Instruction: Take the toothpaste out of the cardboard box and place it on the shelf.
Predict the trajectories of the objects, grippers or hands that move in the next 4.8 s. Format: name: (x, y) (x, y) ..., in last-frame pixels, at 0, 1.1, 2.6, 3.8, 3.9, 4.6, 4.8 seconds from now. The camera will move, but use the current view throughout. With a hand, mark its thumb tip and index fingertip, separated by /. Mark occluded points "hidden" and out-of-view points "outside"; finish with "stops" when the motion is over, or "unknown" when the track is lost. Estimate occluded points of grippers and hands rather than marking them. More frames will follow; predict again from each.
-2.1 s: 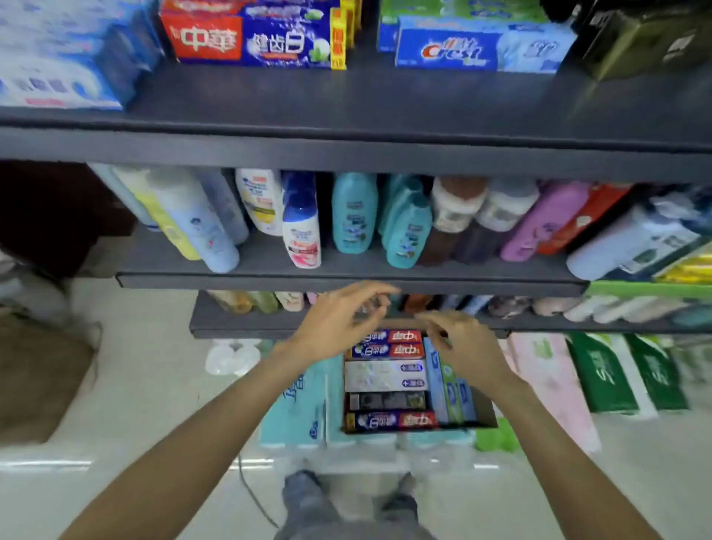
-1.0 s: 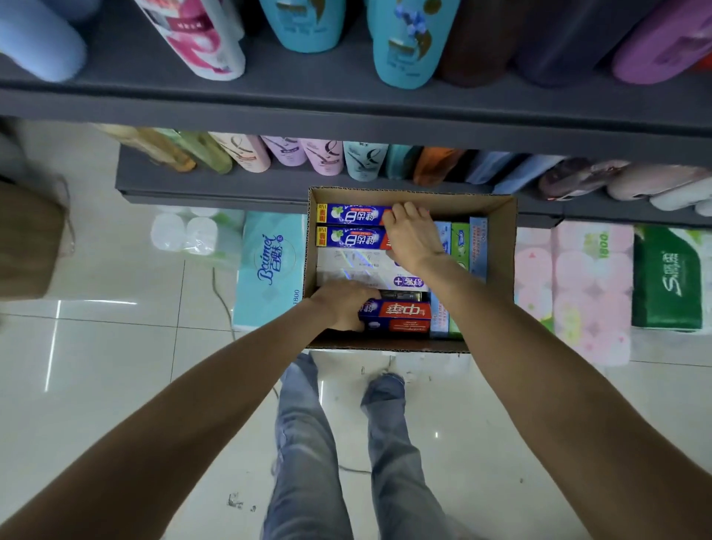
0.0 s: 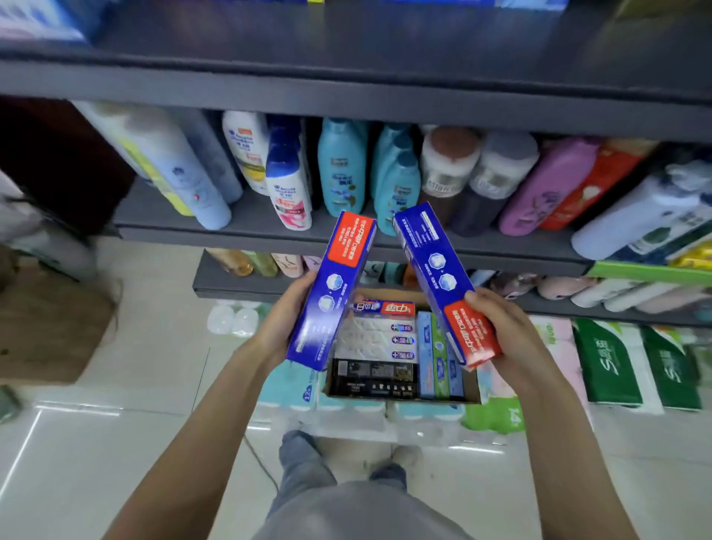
red and blue Zhonghua toothpaste box: (332, 289) outside outside stops
red and blue Zhonghua toothpaste box: (445, 285) outside outside stops
red and blue Zhonghua toothpaste box: (380, 308) (380, 308) (380, 308) (380, 312) (385, 319) (368, 259) (333, 194)
left hand: (321, 274)/(347, 292) outside (198, 15)/outside (366, 319)/(367, 298) (371, 324)/(375, 304) (363, 271)/(352, 265) (303, 191)/(276, 158)
right hand: (463, 295)/(460, 292) outside (330, 51)/(329, 11) (407, 327)/(402, 323) (409, 339)/(405, 324) (343, 314)/(378, 256) (348, 274)/(354, 206)

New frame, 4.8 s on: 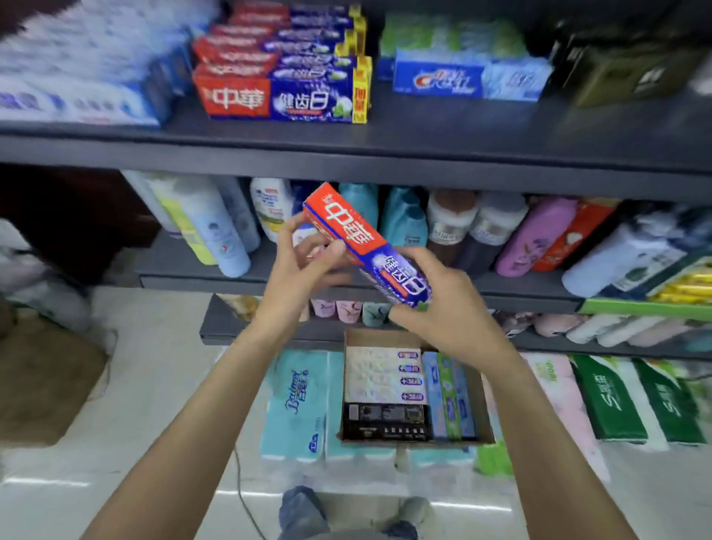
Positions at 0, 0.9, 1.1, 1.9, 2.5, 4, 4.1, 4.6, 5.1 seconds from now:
red and blue Zhonghua toothpaste box: (367, 245) (300, 107) stops
white Saky toothpaste box: (384, 382) (384, 382) (384, 382) (384, 382) (392, 379) (490, 358) (500, 361) outside outside
white Saky toothpaste box: (384, 396) (384, 396) (384, 396) (384, 396) (391, 395) (578, 392) (596, 402) outside outside
left hand: (343, 243)/(318, 216) (268, 156)/(263, 137) (353, 285)/(360, 276) (386, 391)/(396, 363) (389, 394)/(394, 357) (482, 338)/(497, 335) (497, 340)/(512, 339) outside outside
right hand: (385, 313)/(385, 255) (352, 185)/(349, 164) (412, 309)/(404, 295) (425, 390)/(435, 362) (421, 385)/(411, 360) (582, 388)/(556, 371) (580, 400)/(582, 377) outside outside

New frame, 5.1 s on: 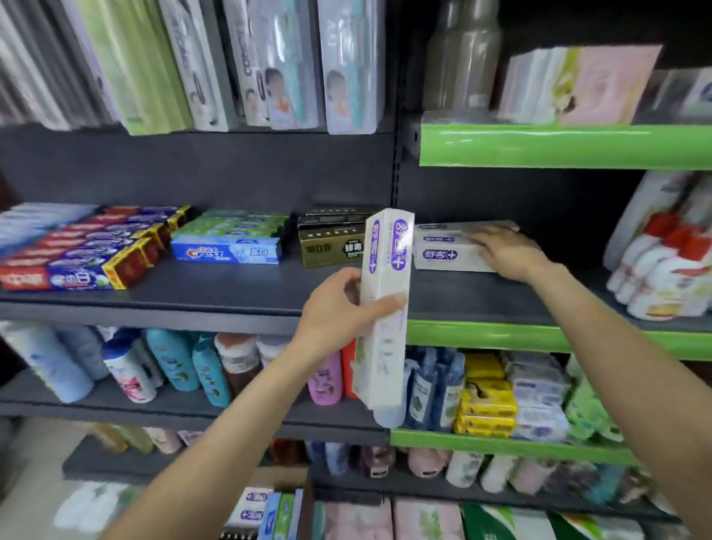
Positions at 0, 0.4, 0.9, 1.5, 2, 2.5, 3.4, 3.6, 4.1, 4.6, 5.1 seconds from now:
white Saky toothpaste box: (384, 308) (442, 252) (448, 252) (455, 249) stops
white Saky toothpaste box: (458, 254) (449, 233) stops
black and gold toothpaste box: outside outside outside outside outside outside (224, 529) (213, 488) (193, 478) (193, 474) (216, 370)
black and gold toothpaste box: outside outside outside outside outside outside outside (222, 509) (209, 505) (275, 499) (355, 349)
left hand: (409, 297)/(383, 282) (454, 238)/(439, 248) (400, 279)/(406, 284) (319, 355)/(330, 356) (200, 519)/(204, 512) outside outside/(216, 521) (211, 539)/(206, 494) outside/(206, 484) (207, 478)/(200, 460) (227, 373)/(226, 349)
right hand: (478, 248)/(465, 234) (455, 284)/(457, 232) (464, 253)/(451, 233) (381, 348)/(371, 332) (243, 527)/(243, 508) outside outside/(256, 532) (211, 536)/(229, 527) (189, 511)/(210, 502) (274, 488)/(291, 474) (347, 353)/(359, 305)

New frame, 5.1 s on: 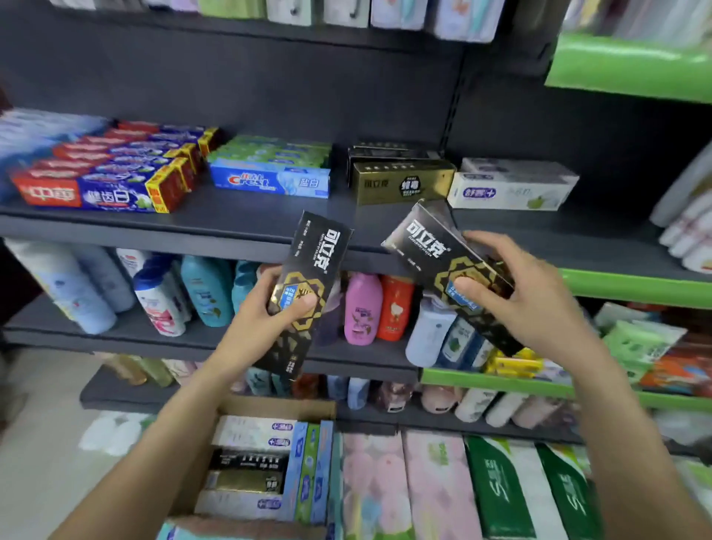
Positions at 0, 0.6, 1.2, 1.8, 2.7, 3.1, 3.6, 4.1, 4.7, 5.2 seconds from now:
black and gold toothpaste box: (303, 295) (310, 219) (392, 199) stops
black and gold toothpaste box: (458, 278) (392, 186) (389, 171) stops
blue Crest toothpaste box: (294, 471) (294, 471) (294, 471) (294, 471) (294, 471) (279, 459) (251, 442) (185, 408) (91, 288) (116, 218)
green and blue Crest toothpaste box: (308, 472) (308, 472) (308, 472) (308, 472) (308, 472) (312, 455) (301, 454) (265, 440) (204, 281) (235, 183)
left hand: (321, 298)/(304, 276) (312, 210)/(297, 203) (338, 211)/(321, 183) (300, 344)/(306, 343) (293, 461)/(280, 443) (286, 459)/(281, 440) (257, 431)/(259, 436) (188, 390)/(196, 396) (106, 266)/(109, 267) (92, 190)/(98, 198)
right hand: (454, 282)/(462, 235) (400, 179)/(392, 151) (411, 209)/(392, 168) (326, 372)/(320, 363) (309, 475)/(314, 454) (299, 472)/(313, 453) (295, 454)/(313, 439) (268, 432)/(266, 414) (204, 279)/(207, 241) (257, 178)/(244, 172)

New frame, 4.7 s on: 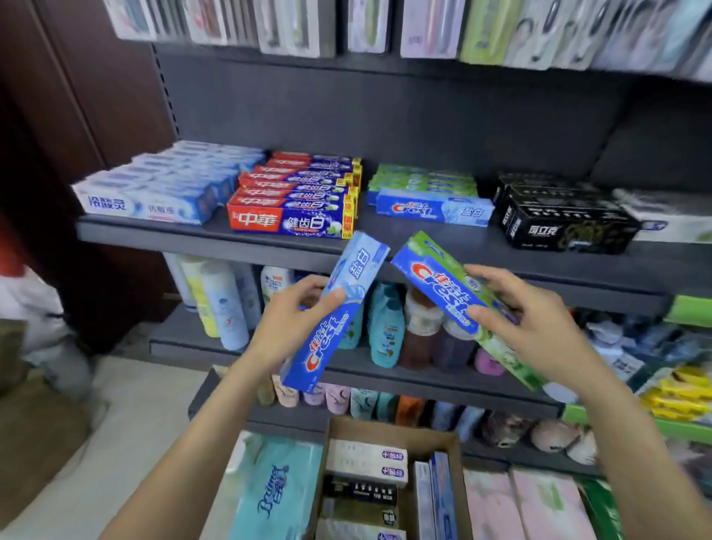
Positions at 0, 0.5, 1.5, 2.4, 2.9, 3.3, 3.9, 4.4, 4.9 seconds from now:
blue Crest toothpaste box: (334, 312) (349, 245) (428, 219) hidden hidden hidden (422, 224) stops
green and blue Crest toothpaste box: (473, 312) (417, 213) (423, 201) stops
blue Crest toothpaste box: (443, 493) (443, 493) (443, 493) (443, 493) (432, 473) (419, 463) (444, 398) (473, 300) (431, 233)
left hand: (347, 291)/(342, 292) (340, 220)/(330, 227) (448, 224)/(455, 204) (383, 471)/(381, 464) (385, 481)/(386, 453) (399, 422)/(408, 432) (411, 383)/(437, 400) (451, 296)/(444, 269) (386, 244)/(378, 214)
right hand: (460, 309)/(458, 271) (435, 207)/(419, 202) (486, 242)/(489, 217) (429, 504)/(431, 482) (434, 490)/(444, 469) (432, 488)/(436, 462) (449, 415)/(453, 398) (473, 302)/(476, 261) (435, 233)/(418, 214)

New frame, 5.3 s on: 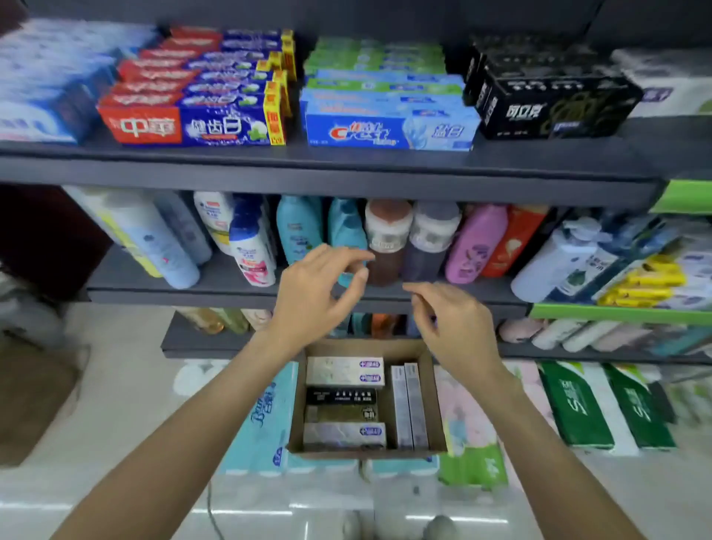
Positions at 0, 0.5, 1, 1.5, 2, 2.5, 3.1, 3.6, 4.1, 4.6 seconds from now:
white Saky toothpaste box: (345, 364) (345, 364) (345, 364) (357, 361) (360, 354) (376, 360) (386, 386) (512, 355) outside outside
white Saky toothpaste box: (345, 379) (345, 379) (345, 379) (356, 381) (361, 377) (386, 388) (455, 411) (522, 389) outside outside
left hand: (364, 265)/(369, 256) (350, 384)/(350, 358) (351, 390)/(347, 356) (344, 395)/(346, 361) (357, 389)/(351, 355) (399, 398)/(377, 368) (387, 360)/(389, 353) (467, 337)/(450, 312) (651, 245)/(626, 204) outside/(702, 108)
right hand: (418, 296)/(406, 289) (396, 389)/(392, 367) (379, 394)/(375, 362) (382, 381)/(375, 356) (379, 387)/(388, 348) (388, 387)/(389, 377) (468, 381)/(441, 381) (505, 365)/(497, 344) outside outside/(707, 82)

